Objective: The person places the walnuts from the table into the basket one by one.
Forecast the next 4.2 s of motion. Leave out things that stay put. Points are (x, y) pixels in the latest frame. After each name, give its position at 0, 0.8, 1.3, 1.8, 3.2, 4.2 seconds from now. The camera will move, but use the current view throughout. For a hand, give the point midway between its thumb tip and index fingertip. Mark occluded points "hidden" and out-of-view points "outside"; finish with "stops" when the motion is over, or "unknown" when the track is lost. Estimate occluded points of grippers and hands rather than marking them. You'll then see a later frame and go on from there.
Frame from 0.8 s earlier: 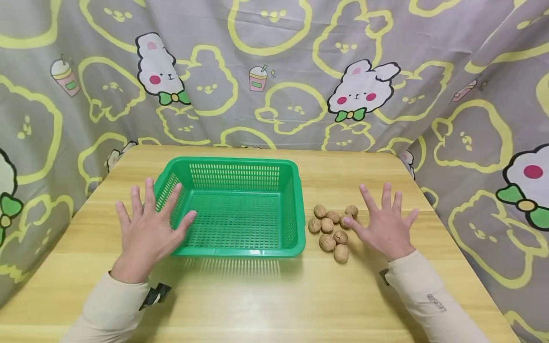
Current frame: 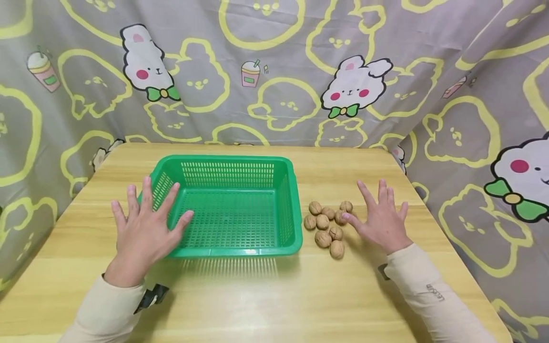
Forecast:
light brown walnut: (346, 207) (346, 207) (345, 206) (345, 207) (346, 186) (311, 167)
left hand: (181, 198) (143, 228) (145, 248) (143, 248) (140, 242) (139, 240)
right hand: (354, 198) (349, 197) (344, 202) (344, 203) (343, 183) (307, 163)

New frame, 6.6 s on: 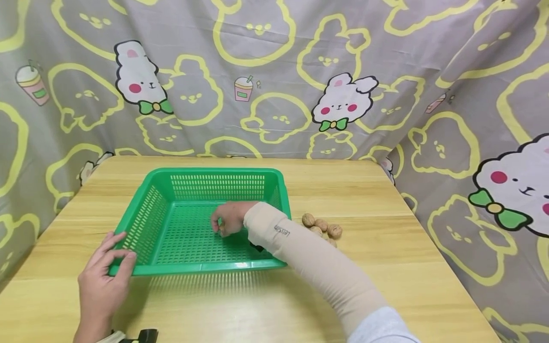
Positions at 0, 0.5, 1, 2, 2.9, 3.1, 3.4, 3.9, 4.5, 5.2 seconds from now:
light brown walnut: (308, 220) (308, 220) (308, 220) (308, 220) (307, 219) (307, 219) (307, 216) (308, 199) (303, 183) (289, 171)
right hand: (217, 236) (216, 234) (218, 210) (299, 186) (305, 218) (305, 220) (305, 216) (304, 199) (299, 183) (285, 171)

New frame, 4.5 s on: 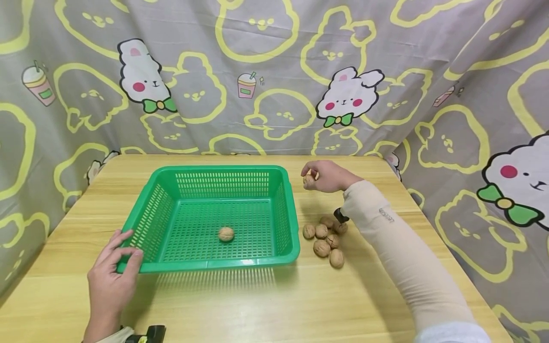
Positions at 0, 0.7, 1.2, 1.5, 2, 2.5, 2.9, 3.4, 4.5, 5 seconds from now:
light brown walnut: (308, 180) (294, 168) (279, 161) (266, 162) (246, 172) (238, 194) (237, 208) (239, 215) stops
right hand: (304, 181) (289, 168) (272, 163) (258, 162) (239, 173) (231, 194) (229, 209) (233, 218) (239, 181) (277, 169)

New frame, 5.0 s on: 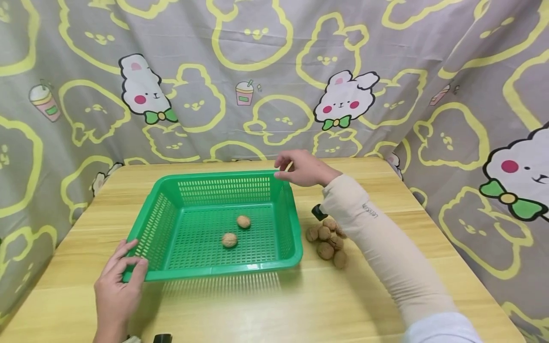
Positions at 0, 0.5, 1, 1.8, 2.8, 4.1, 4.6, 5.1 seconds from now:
darker brown walnut: (341, 231) (341, 231) (341, 231) (343, 227) (338, 204) (306, 178) (294, 173) (277, 172)
right hand: (276, 173) (313, 184) (335, 210) (343, 228) (337, 205) (305, 178) (291, 175) (270, 175)

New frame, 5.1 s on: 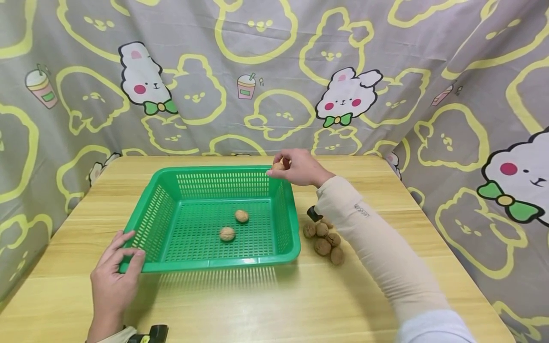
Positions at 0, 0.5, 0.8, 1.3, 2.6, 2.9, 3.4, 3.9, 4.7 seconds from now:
darker brown walnut: (278, 168) (258, 169) (250, 180) (246, 214) (246, 227) stops
right hand: (271, 171) (251, 171) (243, 180) (239, 214) (238, 215) (240, 205) (262, 190) (295, 186) (328, 218)

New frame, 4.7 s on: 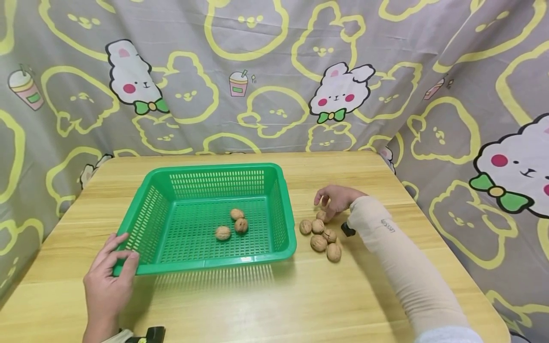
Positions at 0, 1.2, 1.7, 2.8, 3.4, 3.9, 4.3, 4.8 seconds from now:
light brown walnut: (323, 216) (319, 196) (315, 183) (288, 160) (260, 159) (241, 169) (238, 188) (240, 199)
right hand: (323, 214) (317, 194) (313, 184) (283, 159) (254, 159) (233, 169) (231, 189) (234, 202)

